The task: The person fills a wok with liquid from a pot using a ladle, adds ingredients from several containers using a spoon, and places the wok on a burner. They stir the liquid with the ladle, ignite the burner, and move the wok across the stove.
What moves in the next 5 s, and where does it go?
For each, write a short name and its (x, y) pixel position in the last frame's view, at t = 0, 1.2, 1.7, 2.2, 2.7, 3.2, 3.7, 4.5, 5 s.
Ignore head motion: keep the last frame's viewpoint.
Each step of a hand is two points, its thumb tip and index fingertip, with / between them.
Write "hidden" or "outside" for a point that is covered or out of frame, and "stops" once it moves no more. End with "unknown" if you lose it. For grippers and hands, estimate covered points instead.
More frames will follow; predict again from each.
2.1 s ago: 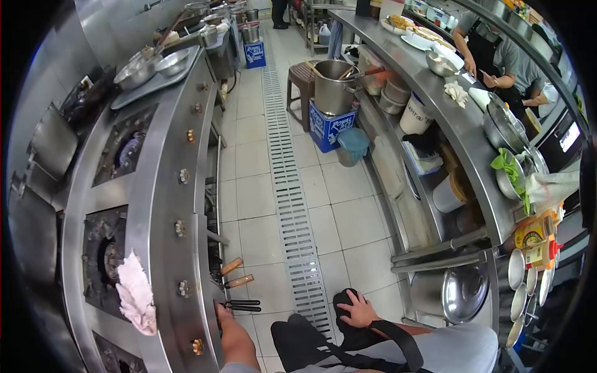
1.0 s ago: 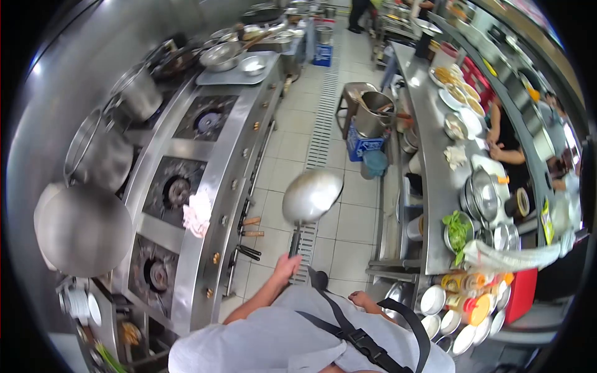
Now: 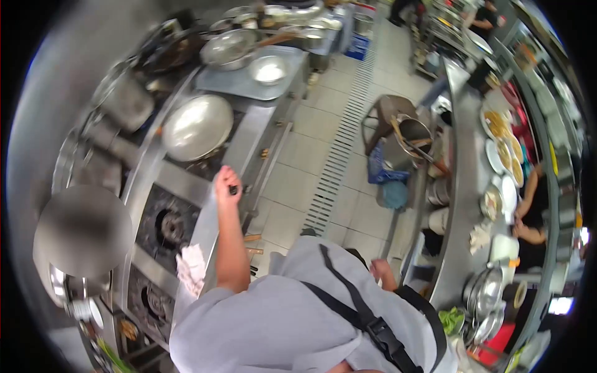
steel wok with black handle: (199, 128) (191, 132) (191, 132) (189, 137) (113, 211) (97, 220) (91, 212) (89, 205) (92, 197)
long steel ladle with wooden handle: (422, 155) (420, 149) (427, 98) outside (59, 129) (54, 175) (53, 181) (42, 180) (43, 180)
left hand: (223, 168)/(225, 173) (335, 236)/(336, 238) (228, 190)/(242, 182) (216, 164)/(220, 172) (155, 262)/(155, 256) (125, 283)/(125, 276) (111, 274)/(112, 268) (104, 257)/(106, 254) (101, 230)/(104, 235)
right hand: (371, 261)/(371, 264) (419, 166)/(420, 165) (415, 123)/(418, 117) (274, 30)/(256, 27) (62, 131)/(66, 133) (51, 180)/(52, 178) (38, 175)/(50, 184) (23, 168)/(35, 181) unknown

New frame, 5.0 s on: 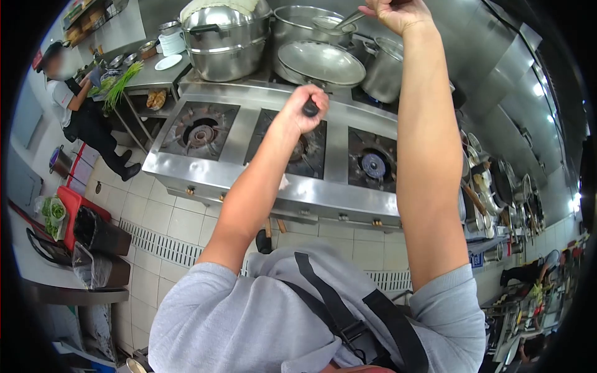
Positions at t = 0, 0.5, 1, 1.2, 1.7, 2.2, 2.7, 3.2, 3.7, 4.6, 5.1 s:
steel wok with black handle: (321, 64) (315, 101) (316, 79) (314, 75) (311, 66) (308, 61) (318, 58) (328, 71) (330, 101) (312, 66) (312, 65)
long steel ladle with wooden handle: (359, 14) (384, 135) (368, 113) (356, 52) (321, 14) (323, 4) outside (372, 39) (406, 132) (336, 23) (327, 15)
left hand: (320, 90)/(316, 94) (322, 144)/(322, 147) (303, 120)/(308, 121) unknown
right hand: outside (394, 134)/(384, 141) (379, 162)/(381, 146) (361, 86)/(363, 78) (320, 7)/(322, 11) outside/(323, 3) outside (401, 22)/(372, 34) (421, 147)/(414, 152) (338, 29)/(339, 36) (332, 9)/(334, 14)

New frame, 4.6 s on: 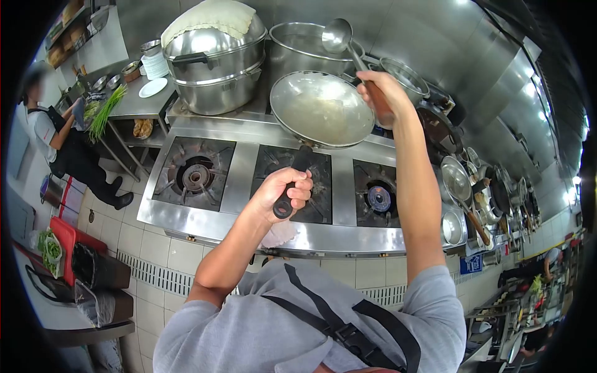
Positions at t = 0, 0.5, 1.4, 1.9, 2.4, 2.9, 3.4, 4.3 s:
steel wok with black handle: (322, 110) (323, 109) (349, 126) (394, 169) (406, 202) (402, 192) (394, 192) (393, 190)
long steel ladle with wooden handle: (359, 65) (346, 50) (406, 74) (426, 222) (428, 258) (426, 252) (428, 244) (412, 233)
left hand: (302, 173)/(308, 175) (296, 173)/(299, 172) (331, 184)/(335, 185) (382, 237)/(386, 238) (398, 264)/(402, 264) (403, 249)/(406, 249) (406, 247)/(405, 247) (406, 244)/(407, 243)
right hand: (362, 75)/(362, 82) (349, 40)/(351, 46) (436, 78)/(404, 76) (448, 250)/(438, 250) (433, 295)/(432, 293) (435, 289)/(436, 274) (441, 278)/(441, 262) (426, 264)/(427, 252)

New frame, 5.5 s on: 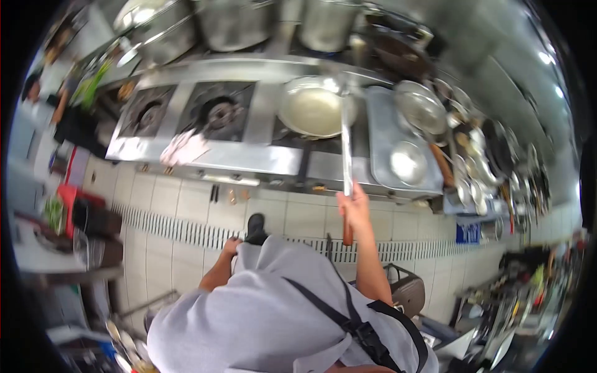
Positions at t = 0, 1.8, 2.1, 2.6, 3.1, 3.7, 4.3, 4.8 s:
long steel ladle with wooden handle: (347, 159) hidden (225, 125) (225, 125) (225, 125) (223, 130) (217, 125) (247, 255)
left hand: (241, 240)/(241, 242) (295, 189)/(292, 185) (299, 188)/(284, 186) (280, 185)/(275, 184) (271, 193)/(268, 199) (204, 181)/(214, 180) (185, 172)/(187, 178) (168, 270)/(177, 268)

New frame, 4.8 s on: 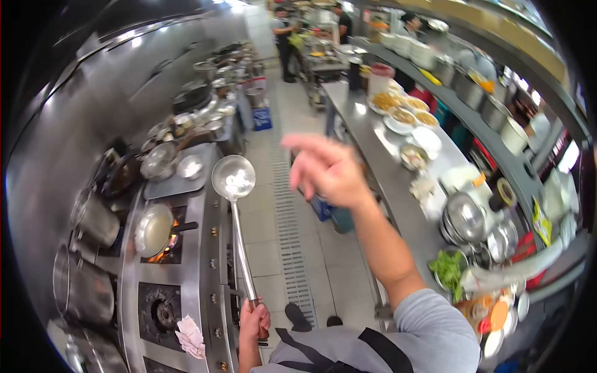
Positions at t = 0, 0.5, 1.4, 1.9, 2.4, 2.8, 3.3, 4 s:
long steel ladle with wooden handle: (242, 250) (308, 267) outside (360, 371) outside outside outside outside
small metal spoon: hidden hidden outside outside (453, 371) (455, 369) outside outside
left hand: (262, 306)/(260, 300) (306, 322)/(313, 307) outside outside outside outside outside outside
right hand: (305, 161)/(287, 146) (381, 367)/(379, 364) outside outside outside/(456, 372) outside outside outside

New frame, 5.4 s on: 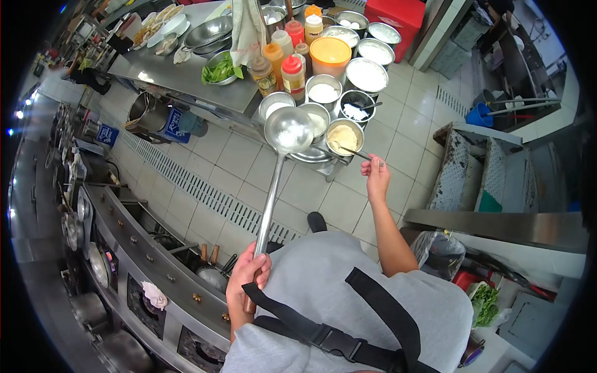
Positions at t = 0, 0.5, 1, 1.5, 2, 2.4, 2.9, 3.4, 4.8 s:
long steel ladle with wooden handle: (271, 203) (271, 200) (255, 212) (242, 220) (238, 213) (236, 214) (233, 215) (231, 212) (90, 205)
small metal spoon: (355, 153) (359, 150) (303, 109) (288, 108) (288, 109) (287, 109) (287, 109) (290, 109) hidden
left hand: (264, 256)/(268, 245) (262, 252)/(266, 240) (256, 262)/(259, 253) (248, 272)/(250, 262) (245, 267)/(247, 254) (243, 266)/(244, 255) (241, 263)/(243, 251) (239, 258)/(242, 250) (98, 216)/(102, 207)
right hand: (377, 158)/(369, 156) (384, 157)/(376, 154) (326, 109)/(320, 108) (302, 103)/(298, 105) (308, 103)/(303, 105) (306, 104)/(302, 106) (305, 103)/(300, 105) (319, 103)/(313, 105) (136, 203)/(140, 207)

